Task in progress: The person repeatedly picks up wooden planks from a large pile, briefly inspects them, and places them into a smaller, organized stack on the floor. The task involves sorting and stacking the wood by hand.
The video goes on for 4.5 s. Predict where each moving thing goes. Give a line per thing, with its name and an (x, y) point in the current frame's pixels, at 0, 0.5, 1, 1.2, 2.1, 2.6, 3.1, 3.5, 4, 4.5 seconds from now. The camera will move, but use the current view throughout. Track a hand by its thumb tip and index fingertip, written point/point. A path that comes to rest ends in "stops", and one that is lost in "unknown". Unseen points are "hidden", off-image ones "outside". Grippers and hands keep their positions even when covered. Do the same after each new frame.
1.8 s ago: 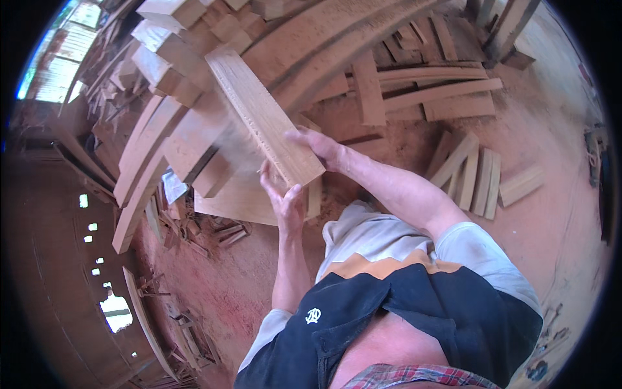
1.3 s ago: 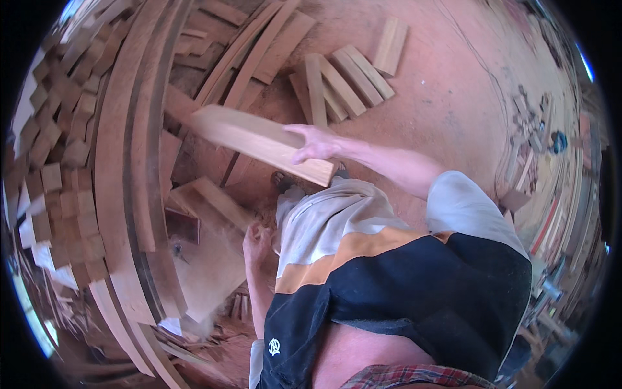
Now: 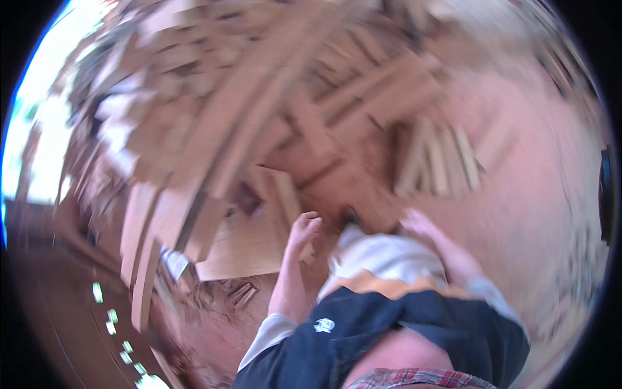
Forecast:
wooden plank: hidden (120, 110) (135, 109) (166, 119) (452, 237) (465, 236) (464, 199) (463, 152) stops
left hand: (316, 217)/(313, 212) (127, 123)/(133, 126) (143, 119)/(151, 129) (200, 147)/(197, 150) (322, 257)/(322, 257) (350, 224)/(348, 223) (336, 250)/(332, 249) (343, 254)/(339, 253) (346, 242)/(344, 242) (219, 132)/(208, 133)
right hand: (401, 222)/(406, 211) (409, 211)/(413, 208) (280, 123)/(282, 118) (219, 108)/(221, 111) (454, 257)/(464, 246) (485, 250)/(475, 244) (490, 212)/(476, 204) (478, 168)/(486, 163) (419, 233)/(420, 226) (434, 217)/(436, 212)

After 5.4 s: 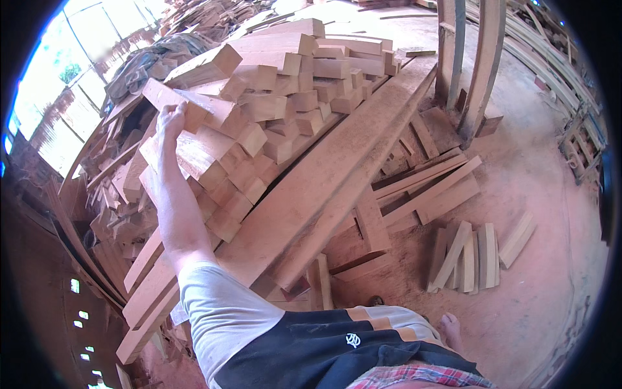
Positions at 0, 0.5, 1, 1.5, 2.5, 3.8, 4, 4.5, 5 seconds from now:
wooden plank with cross mark: (175, 105) (170, 128) (187, 156) (279, 241) (508, 311) (534, 251) (524, 251) stops
left hand: (187, 97)/(175, 97) (196, 126)/(183, 119) (197, 186)/(179, 180) (322, 320)/(292, 295) (506, 305)/(496, 305) (478, 328)/(470, 328) (483, 327)/(475, 327) (495, 320)/(487, 320) (423, 338)/(414, 337)
right hand: (442, 319)/(443, 315) (443, 302)/(446, 297) (414, 291)/(412, 286) (294, 265)/(288, 246) (495, 332)/(507, 319) (527, 256)/(532, 260) (517, 255)/(523, 258) (509, 298)/(507, 295) (485, 310)/(484, 304)

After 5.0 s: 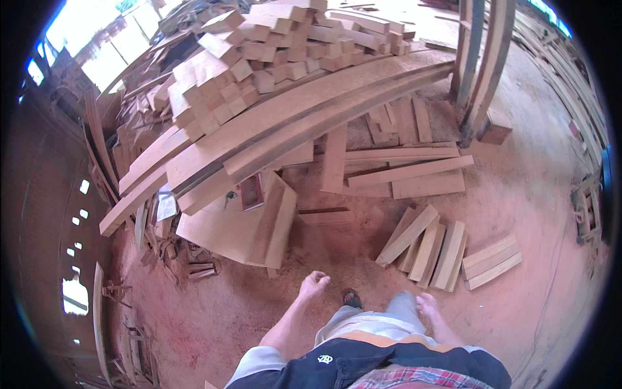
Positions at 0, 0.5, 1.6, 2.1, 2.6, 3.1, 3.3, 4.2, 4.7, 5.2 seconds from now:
greyish wooden plank: (220, 49) (220, 49) (215, 50) (191, 100) (258, 144) (369, 219) (387, 272) (441, 250) stops
wooden plank: hidden hidden hidden hidden hidden hidden hidden (213, 54) (207, 48) (203, 70)
left hand: (330, 279)/(325, 277) (293, 215)/(285, 209) (234, 51)/(214, 52) (180, 133)/(197, 115) (258, 169)/(271, 168) (288, 221)/(289, 219) (287, 222)/(288, 223) (297, 189)/(296, 187) (226, 54)/(209, 55) (203, 88)/(183, 86)
right hand: (417, 299)/(421, 294) (386, 274)/(392, 271) (391, 282)/(390, 287) (287, 132)/(289, 128) (255, 139)/(262, 129) (359, 211)/(379, 214) (380, 256)/(397, 265) (371, 249)/(379, 246) (388, 257)/(393, 258) (357, 215)/(362, 215)

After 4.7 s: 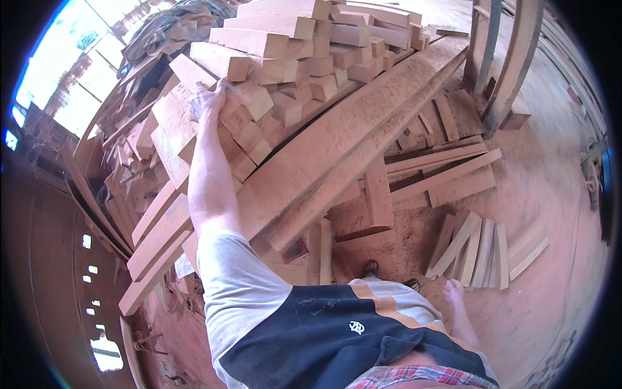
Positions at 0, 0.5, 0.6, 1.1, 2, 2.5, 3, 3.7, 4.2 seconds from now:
wooden plank: (195, 77) (205, 120) (205, 143) (277, 183) (386, 220) (460, 281) (453, 359) (459, 358) (485, 354)
left hand: (226, 81)/(199, 85) (214, 152)/(178, 150) (203, 191)/(177, 185) (301, 271)/(293, 246) (367, 216)/(367, 209) (423, 257)/(421, 254) (371, 268)/(368, 268) (385, 285)/(383, 283) (375, 283)/(372, 282)
right hand: (447, 281)/(449, 278) (422, 255)/(423, 250) (413, 235)/(412, 229) (300, 207)/(283, 214) (390, 269)/(401, 239) (429, 295)/(449, 284) (434, 354)/(433, 354) (429, 356)/(432, 355) (459, 342)/(459, 343)

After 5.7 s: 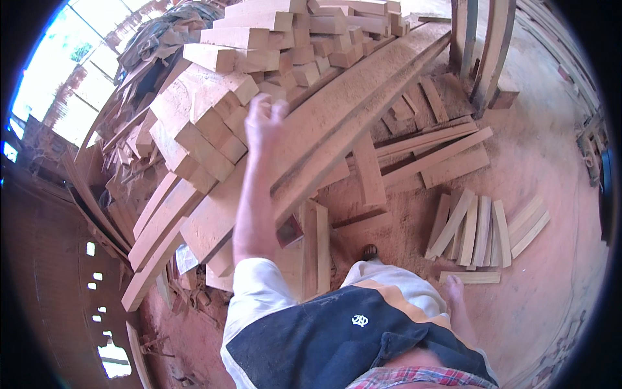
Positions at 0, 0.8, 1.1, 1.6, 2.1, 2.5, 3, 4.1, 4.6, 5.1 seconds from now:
notched wooden plank: (209, 56) (214, 61) (255, 109) (305, 160) (365, 186) (376, 194) (426, 220) (472, 240) (446, 309) (448, 342)
left hand: (281, 104)/(267, 99) (210, 73)/(221, 60) (271, 158)/(284, 132) (321, 215)/(344, 200) (355, 208)/(366, 203) (372, 194)/(382, 188) (427, 213)/(433, 216) (473, 244)/(478, 253) (442, 270)/(440, 262) (429, 257)/(426, 260)
right hand: (448, 277)/(451, 275) (440, 261)/(438, 263) (388, 143)/(379, 134) (324, 184)/(320, 161) (376, 213)/(384, 188) (393, 235)/(409, 199) (432, 247)/(452, 225) (457, 298)/(485, 281) (444, 326)/(462, 319) (437, 361)/(456, 361)

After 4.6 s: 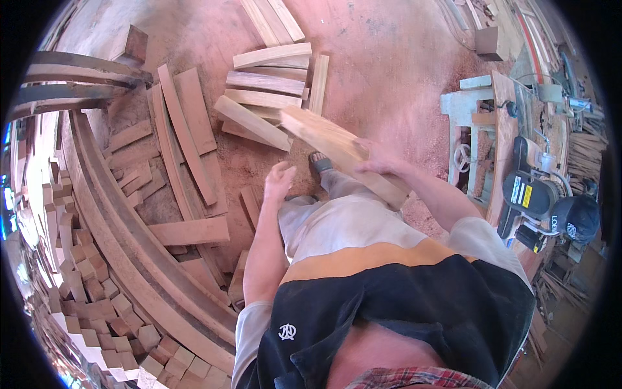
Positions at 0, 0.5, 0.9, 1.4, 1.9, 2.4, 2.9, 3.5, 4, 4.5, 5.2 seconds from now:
notched wooden plank: (342, 154) (389, 152) (400, 75) (392, 23) outside outside outside stops
left hand: (291, 168)/(284, 164) (276, 184)/(281, 183) (396, 86)/(383, 82) (384, 23)/(372, 29) (317, 77)/(322, 81) (395, 81)/(394, 92) (366, 66)/(362, 75) (366, 56)/(364, 64) (357, 3)/(352, 11) (358, 10)/(354, 18) (381, 36)/(377, 45)
right hand: (359, 171)/(356, 140) (403, 183)/(409, 151) (438, 139)/(436, 104) (417, 53)/(415, 31) outside (317, 4)/(320, 5) (374, 17)/(371, 18) outside outside outside outside

